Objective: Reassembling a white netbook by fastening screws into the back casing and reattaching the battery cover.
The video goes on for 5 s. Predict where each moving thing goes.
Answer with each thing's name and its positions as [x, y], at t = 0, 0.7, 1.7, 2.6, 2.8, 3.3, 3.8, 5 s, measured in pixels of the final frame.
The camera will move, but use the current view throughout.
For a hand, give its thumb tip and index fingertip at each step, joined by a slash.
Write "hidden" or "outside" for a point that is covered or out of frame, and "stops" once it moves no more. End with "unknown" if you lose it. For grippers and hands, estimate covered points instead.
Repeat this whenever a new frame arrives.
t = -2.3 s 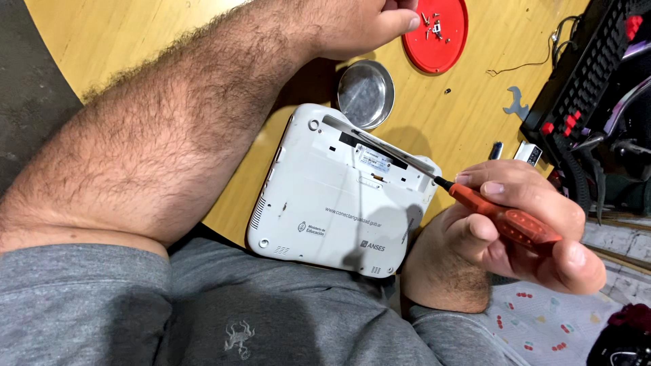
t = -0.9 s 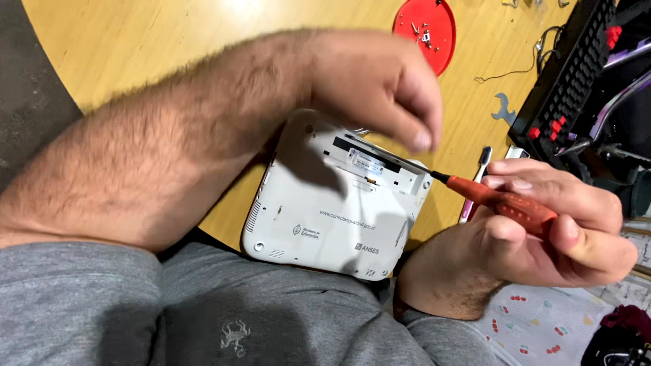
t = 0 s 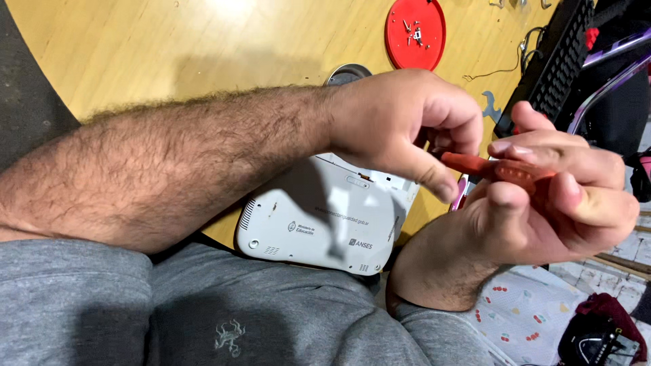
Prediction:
red-handled screwdriver: [460, 163] [463, 155] [463, 165] [441, 164] [444, 162] [474, 175] [457, 88] [584, 114]
left hand: [464, 176]/[450, 163] [445, 169]/[437, 179] [434, 167]/[443, 142] [321, 53]/[329, 58] [323, 55]/[331, 60] [330, 68]/[333, 70] [332, 59]/[346, 66] [377, 84]/[394, 81]
right hand: [509, 200]/[557, 189] [527, 193]/[558, 173] [465, 181]/[522, 163] [440, 195]/[510, 180] [444, 187]/[504, 165] [460, 209]/[509, 191] [460, 82]/[485, 75] outside

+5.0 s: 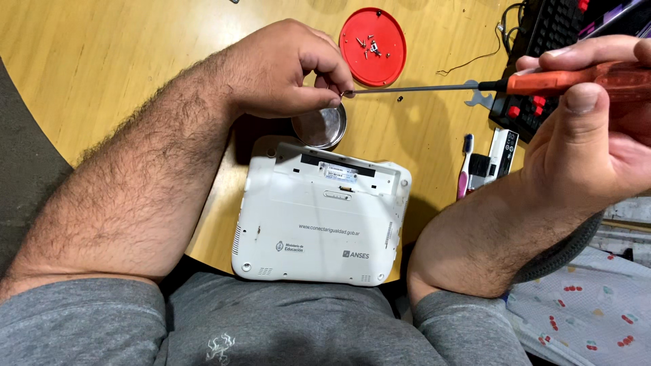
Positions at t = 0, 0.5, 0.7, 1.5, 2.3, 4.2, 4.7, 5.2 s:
red-handled screwdriver: [519, 84] [549, 83] [592, 92] [557, 104] [536, 104] [456, 206] [436, 209] [439, 194]
small dark screw: [347, 94] [352, 66] [348, 29] [317, 10] outside hidden hidden hidden
left hand: [334, 100]/[349, 94] [347, 80]/[348, 77] [334, 26]/[341, 24] [311, 10]/[320, 3] outside unknown
right hand: [592, 82]/[636, 42] [623, 93]/[646, 57] outside/[641, 87] [638, 162]/outside [593, 163]/outside [487, 234]/[543, 234] [468, 254]/[507, 245] [489, 242]/[515, 224]

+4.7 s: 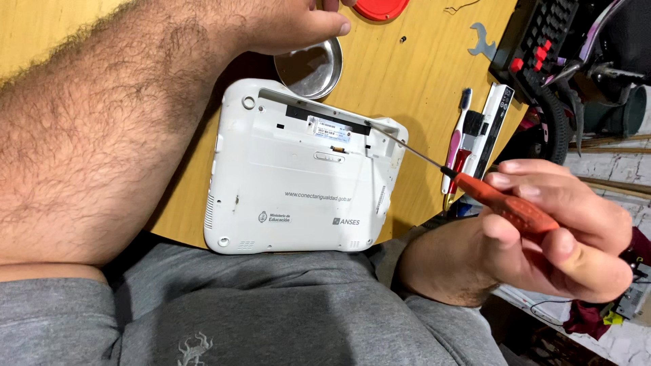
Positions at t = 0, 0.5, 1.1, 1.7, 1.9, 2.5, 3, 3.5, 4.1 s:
red-handled screwdriver: [466, 183] [471, 165] [482, 156] [490, 145] [484, 151] [484, 147] [487, 145] [492, 134] [495, 136]
right hand: [499, 237]/[560, 233] [530, 226]/[572, 207] [528, 200]/[580, 196] [549, 179]/[595, 181] [556, 177]/[598, 180] [568, 181]/[605, 176] [564, 189]/[615, 170] [554, 158]/[613, 153] [559, 153]/[612, 157]

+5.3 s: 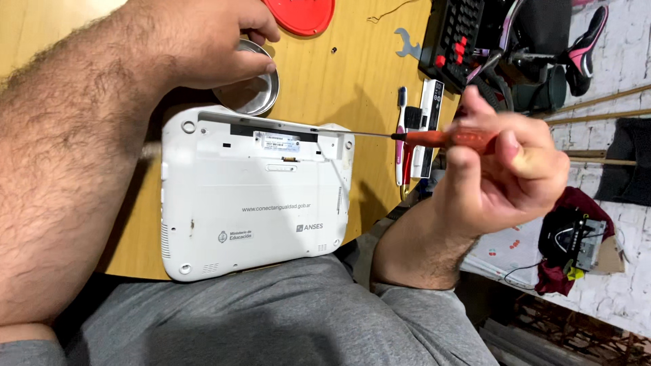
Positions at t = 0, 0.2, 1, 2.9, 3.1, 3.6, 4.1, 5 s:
red-handled screwdriver: [415, 138] [410, 145] [432, 143] [444, 228] [408, 207] [383, 196] [370, 204] [370, 204]
white netbook: [256, 191] [256, 191] [256, 191] [256, 191] [256, 191] [278, 179] [283, 182] [267, 182]
left hand: [269, 65]/[270, 41] [264, 60]/[270, 39] [237, 35]/[262, 25] [159, 86]/[136, 89] [173, 256]/[131, 196] [208, 287]/[167, 216] [207, 294]/[171, 223] [204, 274]/[173, 225]
right hand: [468, 148]/[506, 150] [448, 159]/[495, 149] [450, 163]/[494, 154] [410, 226]/[431, 239] [381, 213]/[391, 222] [364, 210]/[366, 206] [352, 218]/[355, 204] [325, 254]/[338, 206]

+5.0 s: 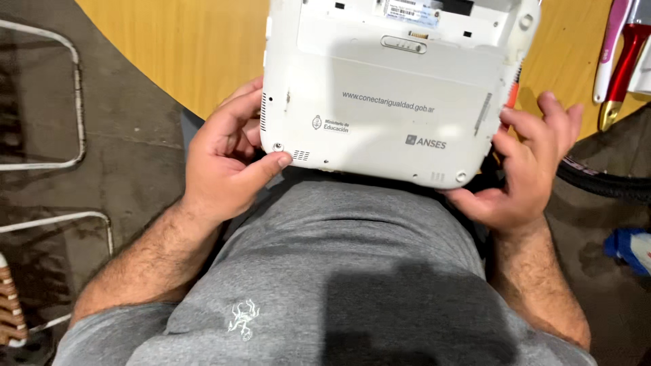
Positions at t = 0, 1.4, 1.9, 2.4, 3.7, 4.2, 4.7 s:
white netbook: [392, 81] [408, 63] [377, 64] [388, 52] [404, 92] [388, 76] [383, 75]
long white battery cover: [643, 73] [643, 73] [643, 73] [643, 73] [643, 73] [643, 73] outside
left hand: [289, 155]/[266, 92] [275, 178]/[238, 101] [272, 165]/[247, 91] [261, 155]/[240, 77] [303, 156]/[282, 95] [296, 142]/[286, 79] [282, 119]/[275, 69]
right hand: [442, 189]/[486, 132] [453, 172]/[510, 136] [464, 189]/[535, 139] [472, 204]/[569, 157] [447, 183]/[506, 144] [442, 175]/[482, 122] outside

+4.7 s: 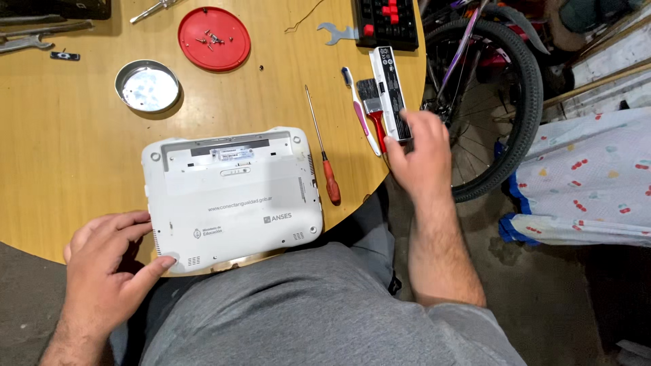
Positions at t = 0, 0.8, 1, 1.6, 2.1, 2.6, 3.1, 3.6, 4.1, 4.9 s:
long white battery cover: [391, 94] [414, 101] [402, 120] [245, 206] [246, 191] [238, 146] [236, 185] [223, 153] stops
left hand: [172, 261]/[154, 228] [166, 248]/[147, 215] [149, 233]/[113, 192] [205, 226]/[183, 199] [209, 221]/[189, 181] [257, 213]/[225, 193] [232, 236]/[230, 218] [185, 172]/[178, 160] [184, 169]/[180, 158] [179, 166]/[178, 152]
right hand: [389, 139]/[395, 117] [434, 135]/[439, 118] [432, 159]/[433, 137] [331, 207]/[311, 184] [291, 204]/[287, 174] [247, 219]/[249, 149] [271, 219]/[241, 155] [273, 163]/[259, 144] [266, 160]/[263, 145] [265, 157]/[267, 148]

